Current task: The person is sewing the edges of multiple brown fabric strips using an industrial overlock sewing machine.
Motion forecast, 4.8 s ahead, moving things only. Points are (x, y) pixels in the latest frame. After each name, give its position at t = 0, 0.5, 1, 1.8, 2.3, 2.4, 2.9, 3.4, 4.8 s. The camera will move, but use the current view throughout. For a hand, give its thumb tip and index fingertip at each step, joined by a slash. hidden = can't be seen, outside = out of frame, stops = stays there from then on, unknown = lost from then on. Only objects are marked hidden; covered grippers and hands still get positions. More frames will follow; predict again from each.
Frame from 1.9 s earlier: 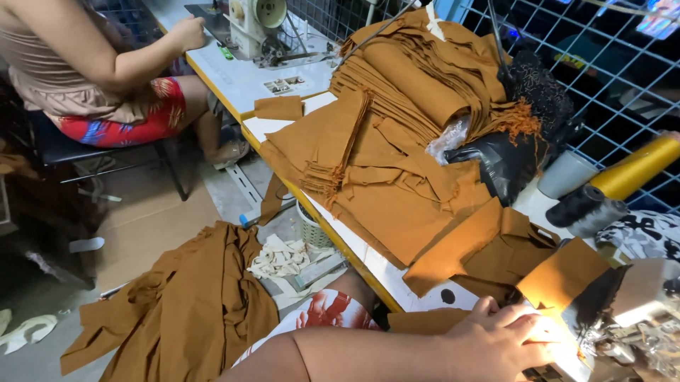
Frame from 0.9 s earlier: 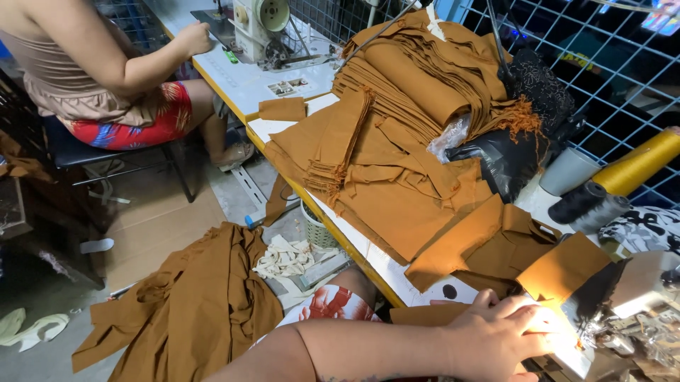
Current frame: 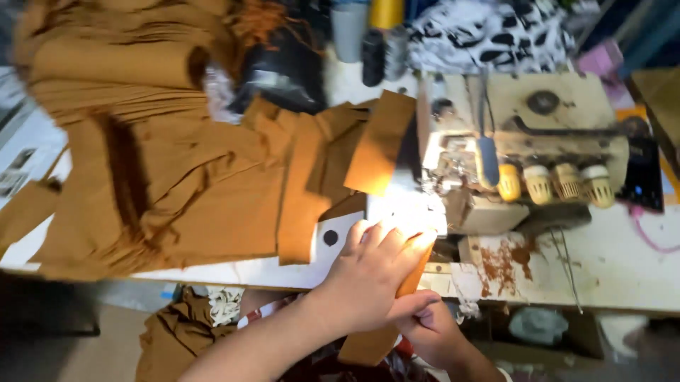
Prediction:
brown fabric strip: (398, 292) (426, 259) (431, 242) (422, 209) (413, 162) (415, 146) (396, 148) stops
left hand: (434, 299)/(425, 237) (459, 282)/(443, 216) (463, 280)/(447, 222) (439, 256)/(447, 242) (431, 213)/(426, 201) (430, 199)/(427, 190) (371, 192)/(368, 161) (78, 134)/(65, 137) (419, 229)/(423, 223)
right hand: (392, 308)/(392, 325) (438, 293)/(425, 313) (444, 292)/(427, 298) (441, 270)/(429, 263) (443, 248)/(429, 249) (444, 250)/(430, 250) (442, 253)/(431, 252) (460, 258)/(448, 267) (413, 296)/(413, 318)

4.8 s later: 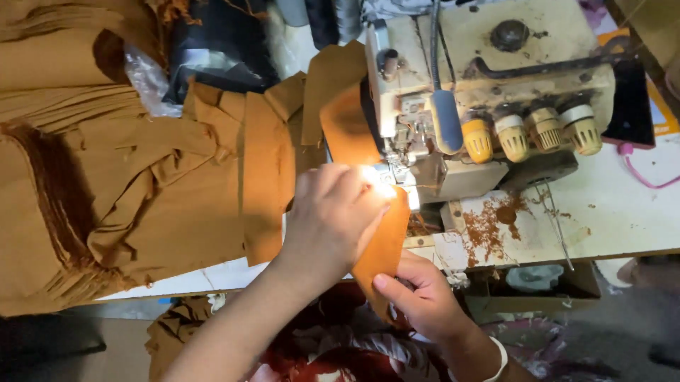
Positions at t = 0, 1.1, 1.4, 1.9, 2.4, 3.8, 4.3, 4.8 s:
brown fabric strip: (382, 249) (395, 197) (391, 179) (378, 133) (327, 98) (343, 102) stops
brown fabric strip: hidden hidden hidden hidden hidden (365, 300) (397, 268) (408, 245)
left hand: (373, 203)/(375, 196) (407, 250)/(418, 231) (403, 253)/(415, 236) (389, 198)/(384, 183) (322, 147)/(313, 115) (345, 288)/(346, 270) (390, 228)/(410, 200) (404, 256)/(417, 193)
right hand: (377, 276)/(381, 299) (413, 259)/(397, 263) (413, 253)/(395, 253) (413, 223)/(396, 228) (415, 234)/(403, 231) (358, 316)/(353, 288) (382, 305)/(371, 278) (398, 294)/(389, 290)

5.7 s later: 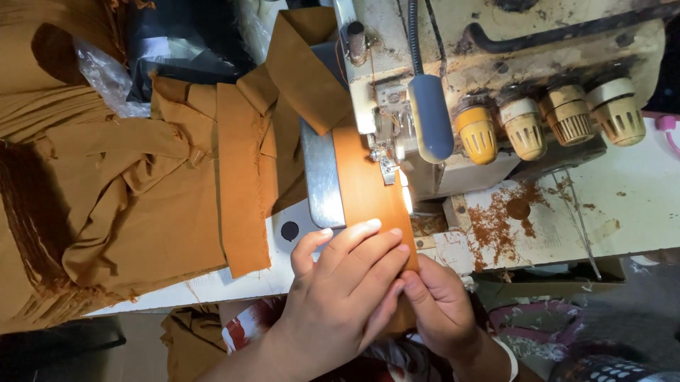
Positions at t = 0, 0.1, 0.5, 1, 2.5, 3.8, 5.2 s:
brown fabric strip: (377, 212) (375, 204) (357, 150) (328, 113) (331, 115) (331, 115) hidden
brown fabric strip: hidden hidden hidden hidden (365, 271) (405, 258) (333, 111)
left hand: (396, 283)/(406, 251) (393, 283)/(407, 251) (374, 226)/(371, 210) (325, 186)/(326, 144) (328, 314)/(351, 282) (399, 264)/(412, 203) (319, 180)/(295, 135)
right hand: (407, 275)/(386, 276) (409, 271)/(389, 274) (405, 241)/(380, 243) (411, 248)/(401, 241) (352, 335)/(339, 304) (414, 288)/(393, 290) (424, 254)/(410, 244)

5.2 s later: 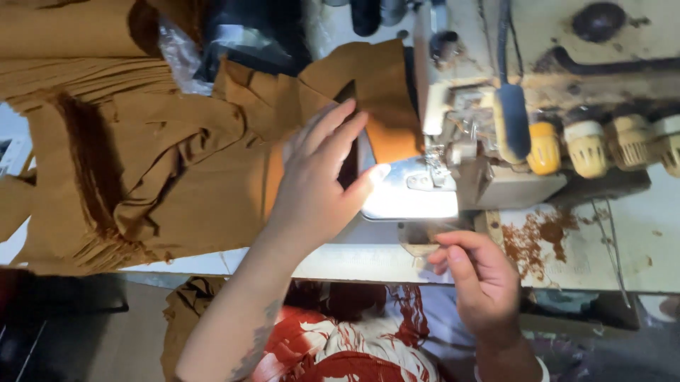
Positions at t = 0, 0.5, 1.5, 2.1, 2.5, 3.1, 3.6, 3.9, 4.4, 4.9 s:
brown fabric strip: hidden (82, 174) (403, 264) (421, 262) (435, 251) (416, 196) (409, 137) (390, 123) (390, 111) (390, 111)
left hand: (372, 163)/(358, 119) (47, 148)/(30, 158) (343, 314)/(373, 284) (413, 244)/(447, 206) (432, 260)/(457, 209) (444, 266)/(457, 239) (424, 174)/(426, 164) (366, 167)/(367, 130) (38, 149)/(34, 156) (34, 143)/(35, 160)
right hand: (456, 250)/(442, 239) (451, 242)/(447, 234) (379, 312)/(371, 289) (423, 284)/(405, 278) (446, 278)/(425, 269) (453, 258)/(432, 261) (457, 240)/(432, 242) (456, 246)/(438, 240) (439, 249)/(435, 238) (431, 249)/(429, 233)

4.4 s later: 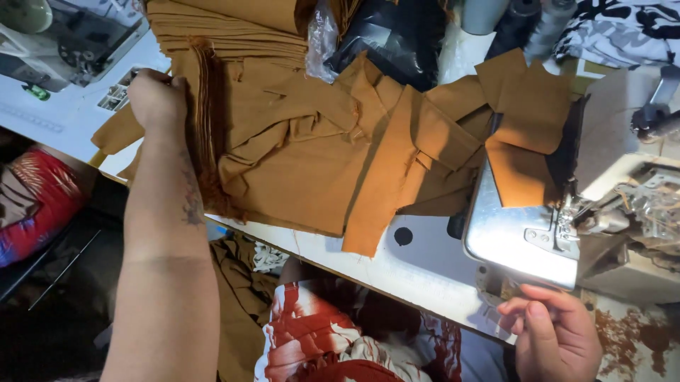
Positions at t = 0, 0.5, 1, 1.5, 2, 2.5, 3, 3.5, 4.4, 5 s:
brown fabric strip: (189, 117) (189, 117) (189, 117) (185, 103) (183, 101) (177, 72) (528, 349) (559, 338) (585, 322) (589, 279)
left hand: (176, 82)/(171, 87) (175, 76)/(170, 90) (181, 77)/(175, 79) (167, 74)/(170, 79) (170, 72)/(161, 84) (144, 49)/(142, 50) (506, 309)/(538, 293) (537, 308)/(594, 277) (558, 331)/(613, 294) (573, 349)/(604, 322)
right hand: (532, 305)/(527, 292) (523, 301)/(525, 285) (527, 301)/(528, 284) (523, 305)/(531, 286) (520, 305)/(531, 285) (522, 310)/(533, 286) (498, 344)/(483, 325) (526, 341)/(498, 339) (561, 354)/(525, 346) (567, 333)/(541, 335)

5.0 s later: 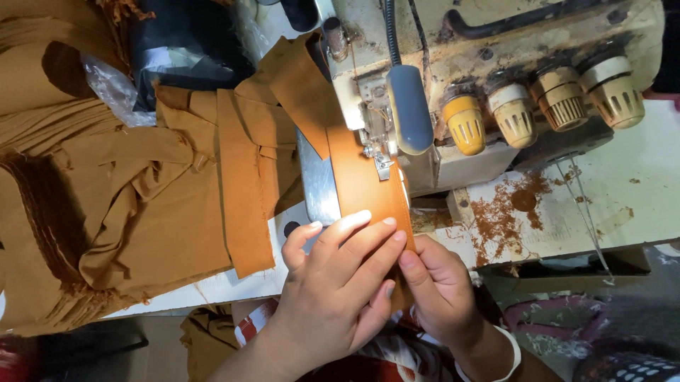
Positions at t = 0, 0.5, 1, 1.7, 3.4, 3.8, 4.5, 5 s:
brown fabric strip: (374, 207) (357, 159) (322, 100) (336, 113) stops
brown fabric strip: hidden hidden hidden (47, 231) hidden (111, 252) (376, 278) (410, 225)
left hand: (385, 279)/(403, 237) (372, 210)/(364, 190) (334, 143)/(323, 122) outside unknown
right hand: (406, 255)/(393, 268) (405, 228)/(388, 238) (413, 234)/(393, 233) (407, 232)/(402, 226) (396, 238)/(389, 230) (334, 303)/(328, 274) (375, 305)/(367, 283) (417, 261)/(397, 265)

